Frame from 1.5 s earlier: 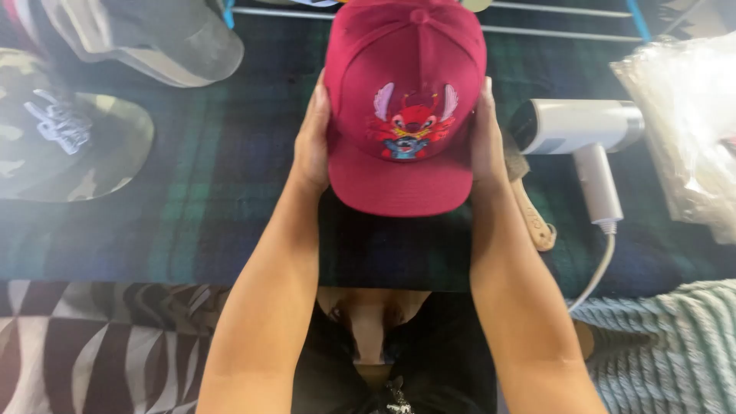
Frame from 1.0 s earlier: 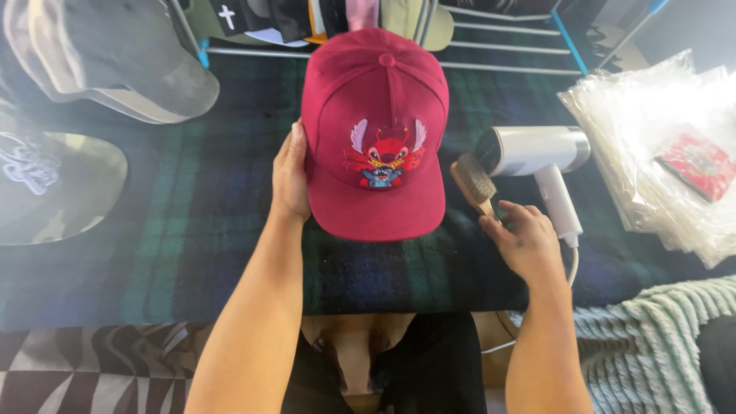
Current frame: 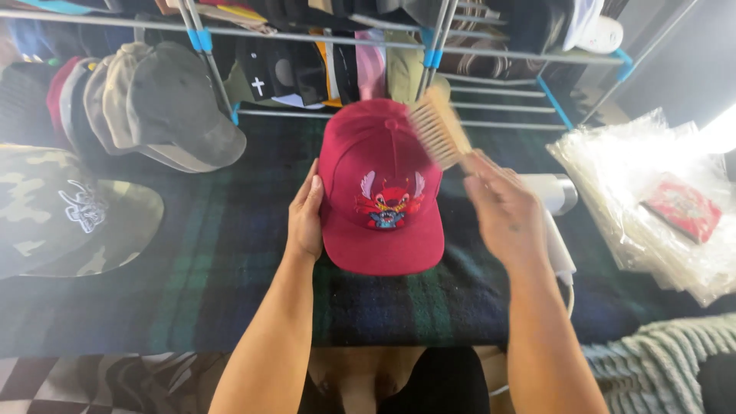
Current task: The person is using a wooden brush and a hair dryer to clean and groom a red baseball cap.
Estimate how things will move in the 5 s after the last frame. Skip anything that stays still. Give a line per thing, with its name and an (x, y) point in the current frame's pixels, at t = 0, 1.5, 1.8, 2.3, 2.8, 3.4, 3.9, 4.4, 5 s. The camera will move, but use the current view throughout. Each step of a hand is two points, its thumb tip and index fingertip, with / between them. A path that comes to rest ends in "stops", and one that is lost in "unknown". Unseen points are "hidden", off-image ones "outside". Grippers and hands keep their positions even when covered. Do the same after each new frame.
wooden brush: (446, 136) (459, 182) (447, 184) (465, 142) (457, 180) (401, 153) (369, 139) (316, 184) (374, 115)
left hand: (323, 176)/(323, 159) (325, 175)/(325, 161) (324, 178)/(324, 163) (320, 180)/(320, 167) (328, 177)/(329, 164) (323, 177)/(324, 166) (323, 180)/(324, 166) (343, 226)/(301, 188) (363, 160)/(362, 127)
right hand: (471, 180)/(469, 157) (459, 226)/(473, 204) (458, 235)/(463, 207) (478, 173)/(481, 153) (456, 214)/(460, 195) (417, 198)/(412, 195) (404, 170)/(421, 179) (355, 246)/(350, 233) (449, 152)/(440, 143)

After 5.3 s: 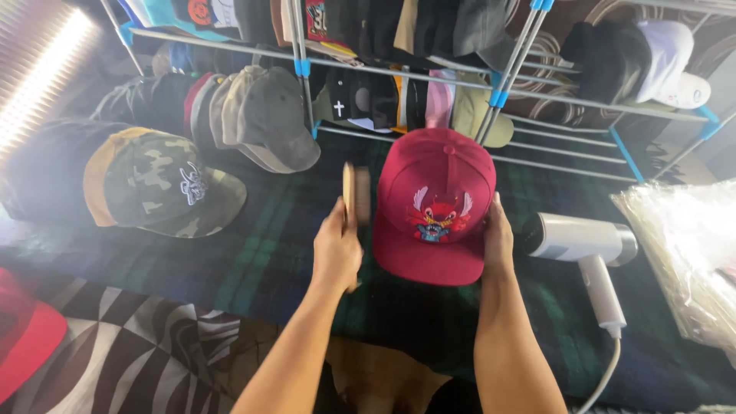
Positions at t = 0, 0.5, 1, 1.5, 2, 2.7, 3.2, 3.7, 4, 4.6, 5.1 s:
wooden brush: (354, 205) (362, 208) (362, 156) (387, 198) (392, 256) (402, 272) (446, 322) (427, 294) (413, 268) (508, 257) (445, 249)
left hand: (346, 214)/(350, 206) (353, 237)/(354, 210) (368, 172)/(370, 157) (372, 227)/(362, 201) (380, 267)/(374, 256) (381, 308)/(391, 269) (416, 356)/(423, 300) (436, 341)/(405, 318) (369, 266)/(378, 258) (385, 263)/(395, 261) (392, 271)/(396, 261)
right hand: (493, 205)/(493, 194) (496, 208)/(489, 197) (494, 205)/(484, 197) (497, 210)/(489, 201) (488, 198)/(482, 187) (497, 202)/(478, 208) (503, 208)/(506, 204) (421, 368)/(417, 329) (446, 295)/(447, 267) (532, 279)/(539, 274) (475, 264)/(499, 266)

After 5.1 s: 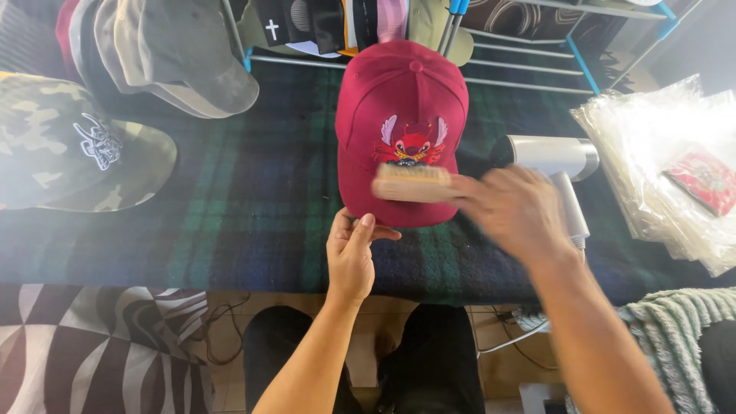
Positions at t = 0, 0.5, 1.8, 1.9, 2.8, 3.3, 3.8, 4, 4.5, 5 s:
wooden brush: (420, 185) (488, 161) (403, 118) (398, 154) (370, 175) (502, 184) (403, 196) (527, 202) (506, 178) (490, 171)
right hand: (452, 197)/(477, 195) (514, 182)/(516, 169) (450, 148)/(450, 131) (449, 167)/(446, 156) (408, 190)/(402, 165) (531, 203)/(537, 198) (438, 203)/(438, 194) (550, 214)/(554, 211) (524, 206)/(531, 198) (523, 186)/(526, 168)

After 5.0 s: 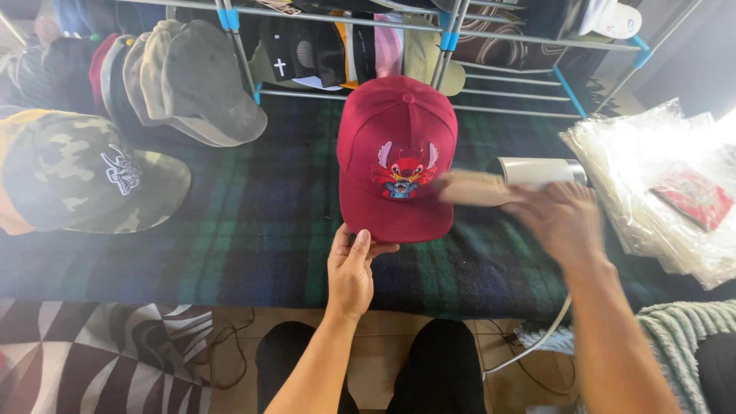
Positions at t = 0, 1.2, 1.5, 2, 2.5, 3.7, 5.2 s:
wooden brush: (480, 191) (483, 122) (435, 118) (447, 104) (453, 147) (467, 118) (432, 67)
left hand: (363, 232)/(370, 217) (362, 234)/(364, 218) (364, 234)/(371, 221) (362, 233)/(366, 218) (364, 233)/(367, 220) (362, 231)/(368, 222) (399, 86)/(401, 61)
right hand: (511, 205)/(512, 187) (508, 140)/(507, 147) (467, 141)/(469, 135) (478, 123)/(478, 123) (480, 179)/(476, 171) (481, 114)/(485, 138) (463, 124)/(461, 124)

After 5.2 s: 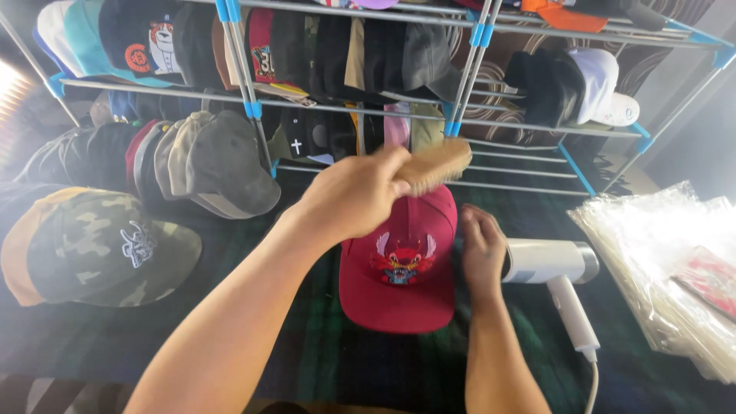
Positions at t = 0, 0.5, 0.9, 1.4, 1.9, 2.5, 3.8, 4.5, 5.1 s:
wooden brush: (431, 168) (358, 175) (333, 212) (336, 206) (336, 195) (322, 225) (353, 215) (299, 279) (358, 295)
left hand: (399, 185)/(402, 160) (334, 169)/(332, 174) (312, 210)/(312, 213) (315, 213)/(320, 216) (318, 207)/(323, 207) (317, 259)/(312, 239) (336, 255)/(332, 225) (314, 314)/(302, 294) (311, 304)/(344, 291)
right hand: (467, 212)/(466, 210) (460, 225)/(447, 227) (461, 224)/(445, 229) (459, 229)/(445, 228) (455, 218)/(438, 218) (448, 219)/(435, 219) (460, 222)/(452, 219) (506, 254)/(491, 252) (400, 333)/(389, 290)

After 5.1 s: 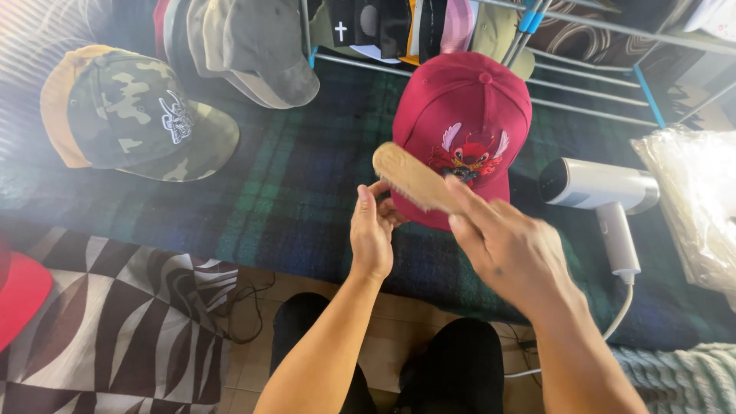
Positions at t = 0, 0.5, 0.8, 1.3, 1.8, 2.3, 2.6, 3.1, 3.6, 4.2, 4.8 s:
wooden brush: (419, 182) (432, 186) (427, 206) (450, 215) (480, 222) (504, 211) (500, 176) (520, 188) (559, 111) (493, 108) (561, 156)
left hand: (361, 190)/(392, 185) (328, 196)/(393, 188) (328, 199)/(386, 193) (380, 190)/(413, 190) (404, 202)/(411, 193) (403, 205)/(409, 195) (405, 207)/(409, 197) stops
right hand: (460, 222)/(452, 180) (464, 213)/(459, 201) (462, 236)/(452, 221) (489, 247)/(480, 227) (516, 263)/(511, 251) (527, 249)/(526, 231) (512, 232)/(524, 202) (515, 225)/(507, 219) (566, 176)/(573, 150) (525, 158)/(519, 136) (569, 192)/(560, 182)

